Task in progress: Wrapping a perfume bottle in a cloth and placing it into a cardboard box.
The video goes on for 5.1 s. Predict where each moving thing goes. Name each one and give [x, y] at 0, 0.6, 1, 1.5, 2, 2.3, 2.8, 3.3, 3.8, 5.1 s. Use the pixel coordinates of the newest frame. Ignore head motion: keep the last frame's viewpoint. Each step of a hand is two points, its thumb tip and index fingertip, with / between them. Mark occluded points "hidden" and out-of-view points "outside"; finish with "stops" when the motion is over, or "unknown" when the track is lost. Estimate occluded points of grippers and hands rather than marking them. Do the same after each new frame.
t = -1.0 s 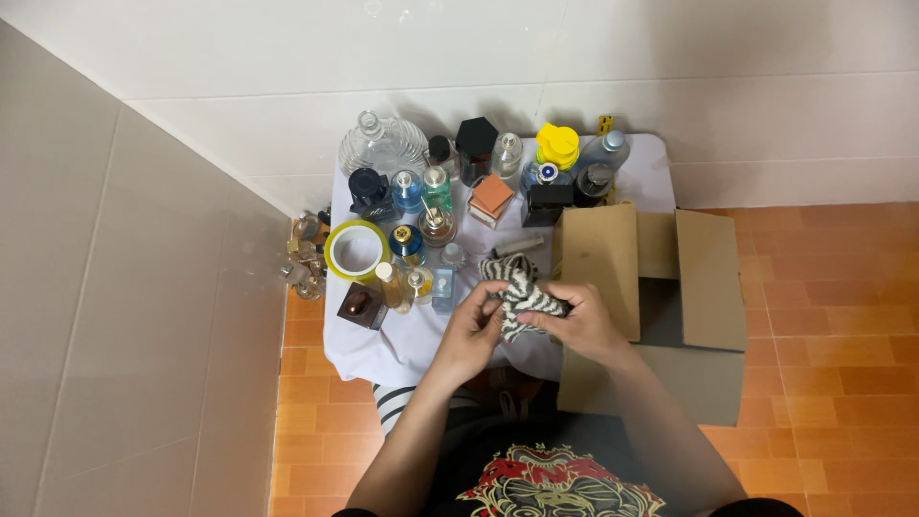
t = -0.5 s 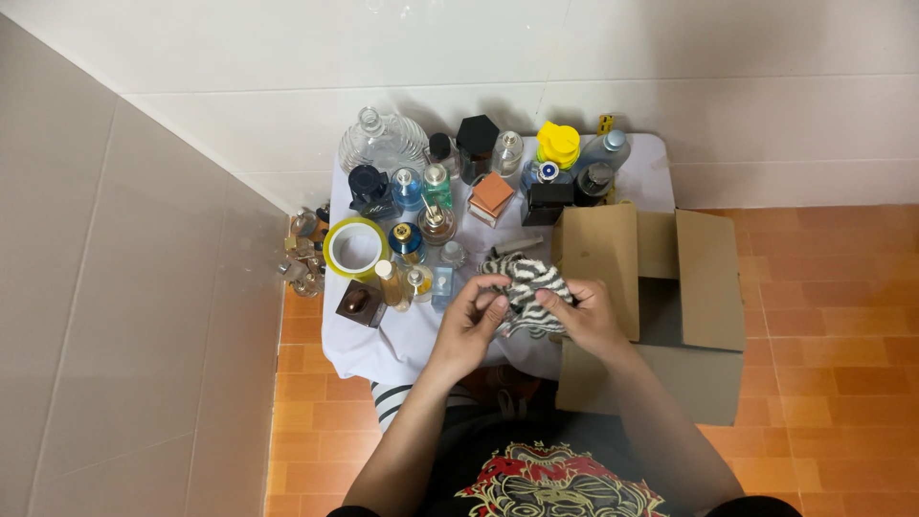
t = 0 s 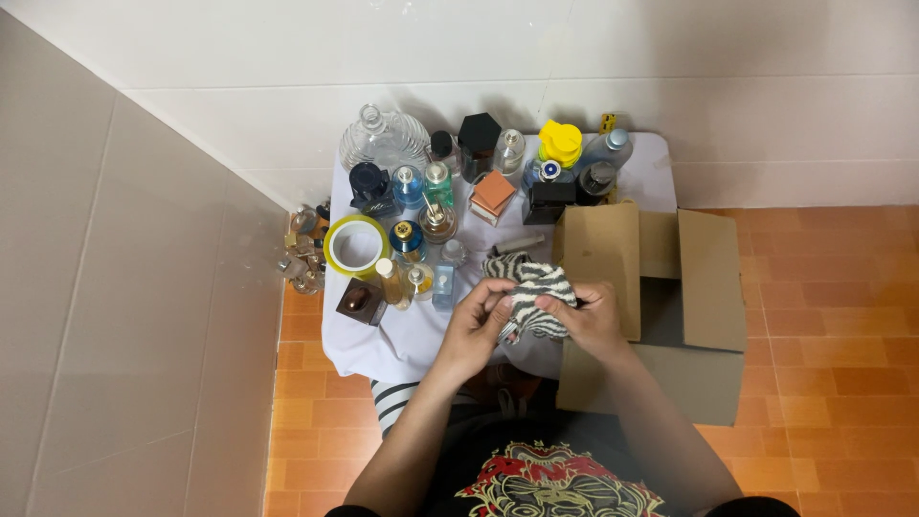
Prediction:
left hand: [510, 300]/[518, 288] [507, 304]/[513, 296] [507, 299]/[515, 295] [510, 302]/[519, 304] [515, 305]/[522, 314] [523, 309]/[528, 317] [496, 286]/[507, 301] [504, 290]/[513, 300] [494, 290]/[505, 301] [518, 304]/[525, 323]
right hand: [528, 294]/[556, 320] [524, 311]/[545, 319] [523, 308]/[539, 311] [523, 309]/[540, 311] [530, 309]/[541, 310] [534, 305]/[546, 315] [528, 310]/[537, 308] [522, 305]/[539, 309] [514, 304]/[524, 303] [531, 300]/[537, 303]

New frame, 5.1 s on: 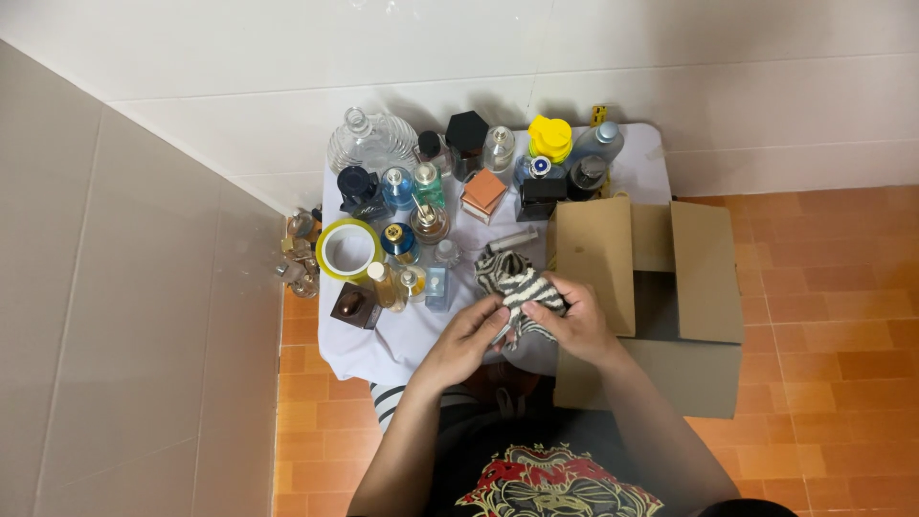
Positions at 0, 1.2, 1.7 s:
left hand: [509, 309]/[516, 327] [511, 312]/[513, 331] [506, 317]/[507, 344]

